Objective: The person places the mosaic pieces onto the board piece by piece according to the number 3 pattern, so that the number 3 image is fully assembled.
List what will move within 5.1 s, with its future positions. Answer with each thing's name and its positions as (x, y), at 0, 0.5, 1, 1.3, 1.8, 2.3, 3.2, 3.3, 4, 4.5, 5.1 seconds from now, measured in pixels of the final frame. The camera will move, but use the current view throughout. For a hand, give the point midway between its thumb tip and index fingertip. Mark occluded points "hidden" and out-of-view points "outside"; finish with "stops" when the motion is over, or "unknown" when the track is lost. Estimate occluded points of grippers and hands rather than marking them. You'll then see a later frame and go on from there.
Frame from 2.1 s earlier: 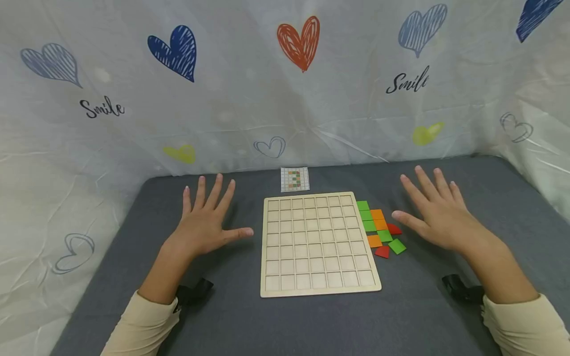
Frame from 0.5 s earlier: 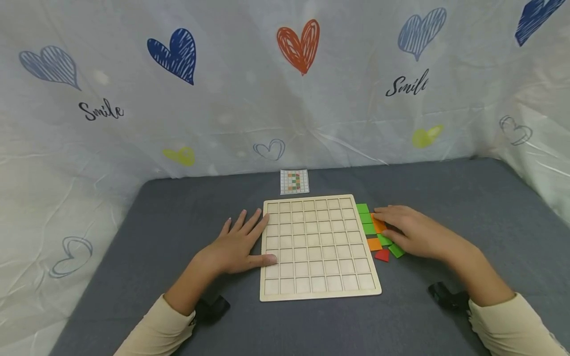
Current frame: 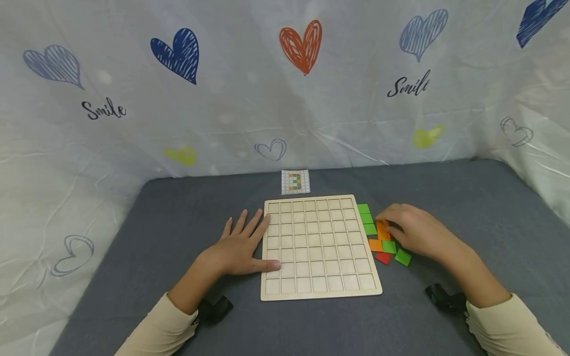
orange square tile: (382, 225) (382, 225) (383, 224) (379, 222) (358, 221) (331, 220) (306, 218) (305, 218) (297, 216) stops
right hand: (379, 227) (379, 227) (382, 230) (378, 228) (356, 227) (329, 223) (305, 220) (304, 220) (299, 220) (298, 222) (322, 226)

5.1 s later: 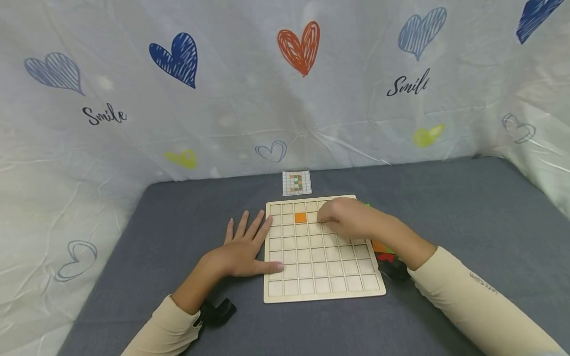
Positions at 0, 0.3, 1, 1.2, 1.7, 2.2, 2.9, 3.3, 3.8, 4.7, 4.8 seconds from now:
green square tile: hidden hidden (365, 209) (366, 208) (366, 209) (364, 205) (363, 206) (351, 210) (335, 214) (320, 216) (318, 216)
right hand: (324, 226) (337, 219) (367, 212) (367, 212) (365, 212) (369, 212) (360, 209) (350, 212) (335, 215) (324, 219) (325, 219)

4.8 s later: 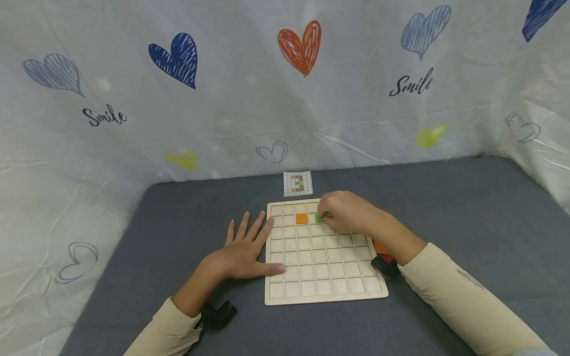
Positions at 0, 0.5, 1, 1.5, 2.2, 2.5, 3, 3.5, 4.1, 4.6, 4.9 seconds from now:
right hand: (327, 220) (321, 219) (317, 226) (320, 218) (318, 222) (330, 218) (366, 218) (390, 238) stops

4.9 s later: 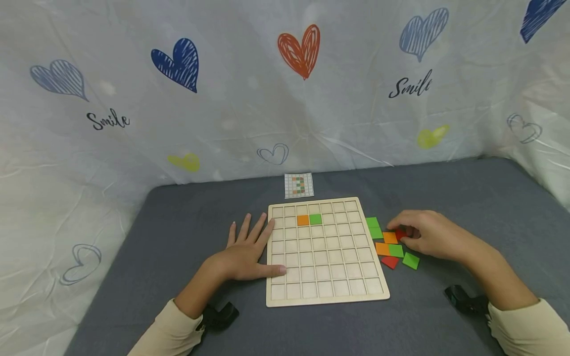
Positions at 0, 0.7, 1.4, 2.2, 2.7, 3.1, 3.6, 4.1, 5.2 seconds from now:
red quarter-circle tile: (401, 234) (398, 230) (371, 223) (341, 217) (331, 218) stops
right hand: (392, 237) (389, 232) (362, 223) (333, 220) (323, 220) (320, 219) (321, 219) (340, 221) (402, 260)

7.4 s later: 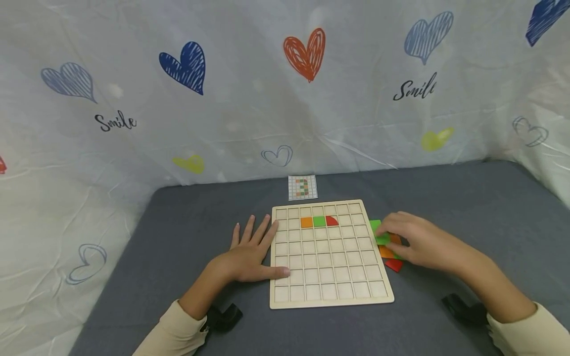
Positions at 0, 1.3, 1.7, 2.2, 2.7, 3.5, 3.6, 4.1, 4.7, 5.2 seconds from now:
green square tile: (382, 239) (350, 236) (342, 236) (335, 235) stops
right hand: (380, 245) (349, 237) (340, 236) (335, 235) (332, 237) (338, 240) (341, 243) (367, 242) (388, 241) (393, 247)

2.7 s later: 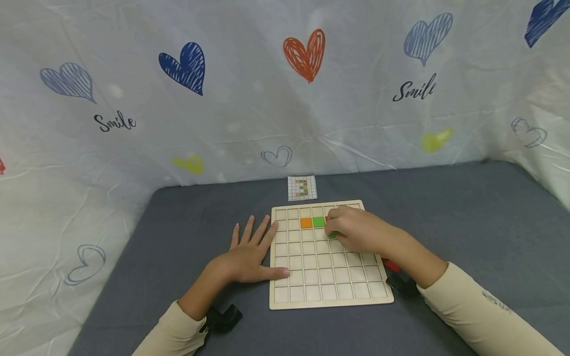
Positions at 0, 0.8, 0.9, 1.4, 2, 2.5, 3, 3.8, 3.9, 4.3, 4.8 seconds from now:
orange square tile: hidden hidden hidden hidden (394, 241) (393, 242) (394, 242) (395, 241) (394, 240) (380, 241) (367, 243)
right hand: (331, 238) (338, 241) (341, 243) (367, 242) (387, 242) (393, 247) (391, 247) (390, 245) (390, 244) (376, 244) (363, 247)

